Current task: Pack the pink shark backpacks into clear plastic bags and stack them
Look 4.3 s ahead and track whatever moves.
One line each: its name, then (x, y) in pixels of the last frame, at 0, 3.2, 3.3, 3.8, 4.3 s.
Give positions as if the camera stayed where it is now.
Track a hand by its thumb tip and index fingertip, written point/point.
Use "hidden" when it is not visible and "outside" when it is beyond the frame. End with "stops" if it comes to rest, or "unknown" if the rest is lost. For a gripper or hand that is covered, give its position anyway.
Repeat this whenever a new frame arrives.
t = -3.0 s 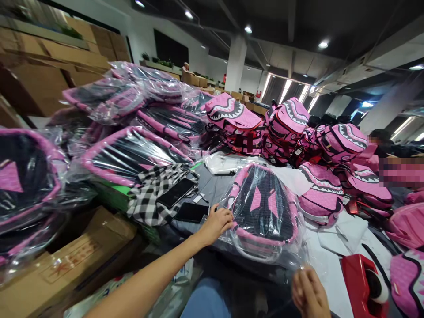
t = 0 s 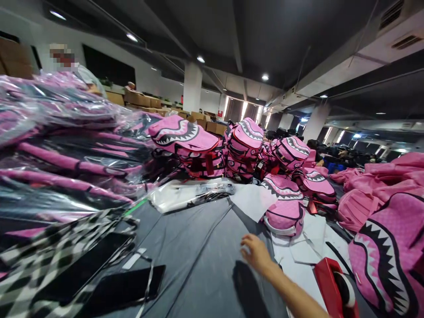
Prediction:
pink shark backpack: (283, 205) (219, 254) (217, 256) (210, 251) (207, 294)
right hand: (243, 253)/(239, 249) (186, 230)/(178, 224) (177, 228)/(172, 229) (177, 226)/(172, 230) (206, 271)/(197, 266)

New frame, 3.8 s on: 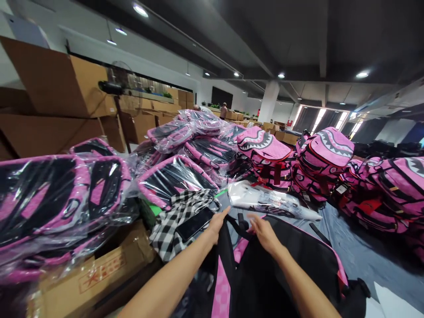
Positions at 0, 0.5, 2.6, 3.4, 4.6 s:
pink shark backpack: (275, 269) outside (283, 303) (298, 269) (285, 284)
left hand: (238, 202)/(235, 215) (285, 207)/(277, 213) outside (294, 249)/(301, 239) (311, 290)/(302, 255)
right hand: (245, 223)/(241, 224) (266, 286)/(258, 274) (313, 244)/(317, 239) (319, 259)/(320, 250) (312, 244)/(307, 241)

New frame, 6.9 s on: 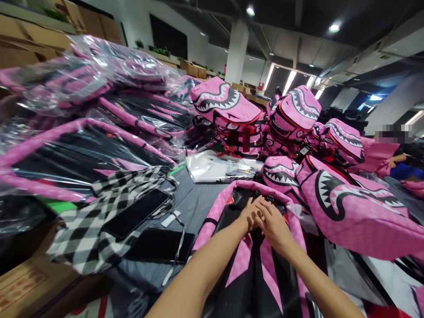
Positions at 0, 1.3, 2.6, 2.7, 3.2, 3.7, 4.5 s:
pink shark backpack: (252, 256) (243, 254) (241, 220) (242, 220) (242, 220) (246, 219) (243, 245)
clear plastic bag: hidden hidden (232, 171) (240, 176) (229, 180) (238, 179) (228, 223)
left hand: (268, 211)/(268, 205) (253, 279)/(253, 253) (262, 229)/(267, 215) (262, 229)/(267, 215) (261, 227)/(267, 216) (262, 230)/(267, 215) (256, 236)/(254, 241)
right hand: (255, 220)/(252, 206) (269, 222)/(263, 220) (263, 177)/(263, 181) (266, 183)/(266, 188) (255, 184)/(253, 181) (262, 184)/(263, 187) (270, 247)/(274, 257)

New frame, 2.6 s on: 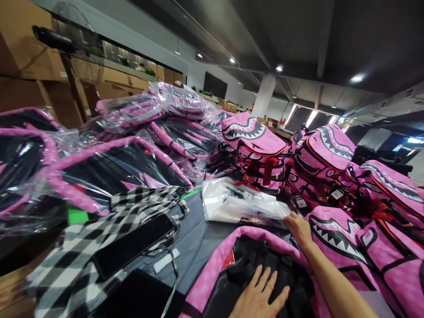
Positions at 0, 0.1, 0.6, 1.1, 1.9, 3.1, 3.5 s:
pink shark backpack: (252, 281) (253, 282) (252, 281) (258, 282) outside stops
clear plastic bag: (248, 205) (257, 214) (244, 217) (254, 218) (237, 297) (249, 287) outside
left hand: (283, 312)/(292, 288) (283, 312)/(292, 288) (280, 307)/(290, 288) (282, 314)/(292, 287) outside (164, 306)/(177, 298) outside
right hand: (285, 221)/(284, 226) (289, 231)/(289, 238) (274, 229)/(273, 224) (286, 233)/(286, 236) outside outside outside

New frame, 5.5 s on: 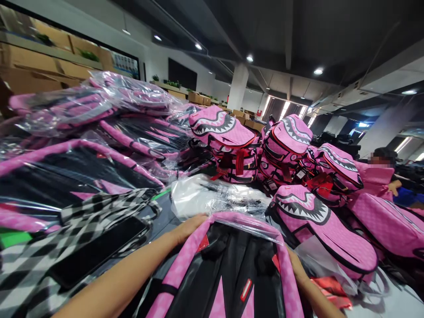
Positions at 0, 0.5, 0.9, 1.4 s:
pink shark backpack: (232, 274) (218, 315) outside outside
clear plastic bag: (242, 223) (229, 260) (228, 287) outside
left hand: (213, 226)/(212, 225) (152, 275)/(165, 259) unknown
right hand: (278, 246)/(273, 240) (301, 311)/(290, 289) unknown

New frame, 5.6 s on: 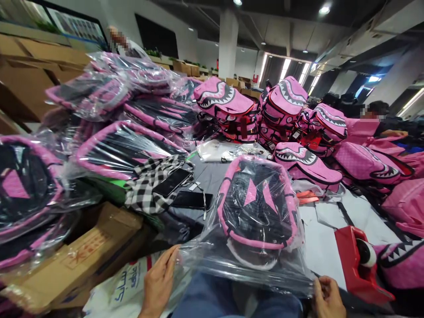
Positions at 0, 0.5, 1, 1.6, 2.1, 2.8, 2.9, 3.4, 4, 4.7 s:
pink shark backpack: (258, 203) (258, 203) (250, 185) (245, 191) stops
clear plastic bag: (253, 225) (256, 238) (247, 212) (240, 212) (241, 220) (245, 218) (246, 214) (246, 205) stops
left hand: (175, 254)/(178, 249) (157, 278)/(170, 265) (198, 252)/(200, 262) (187, 244)/(181, 256) unknown

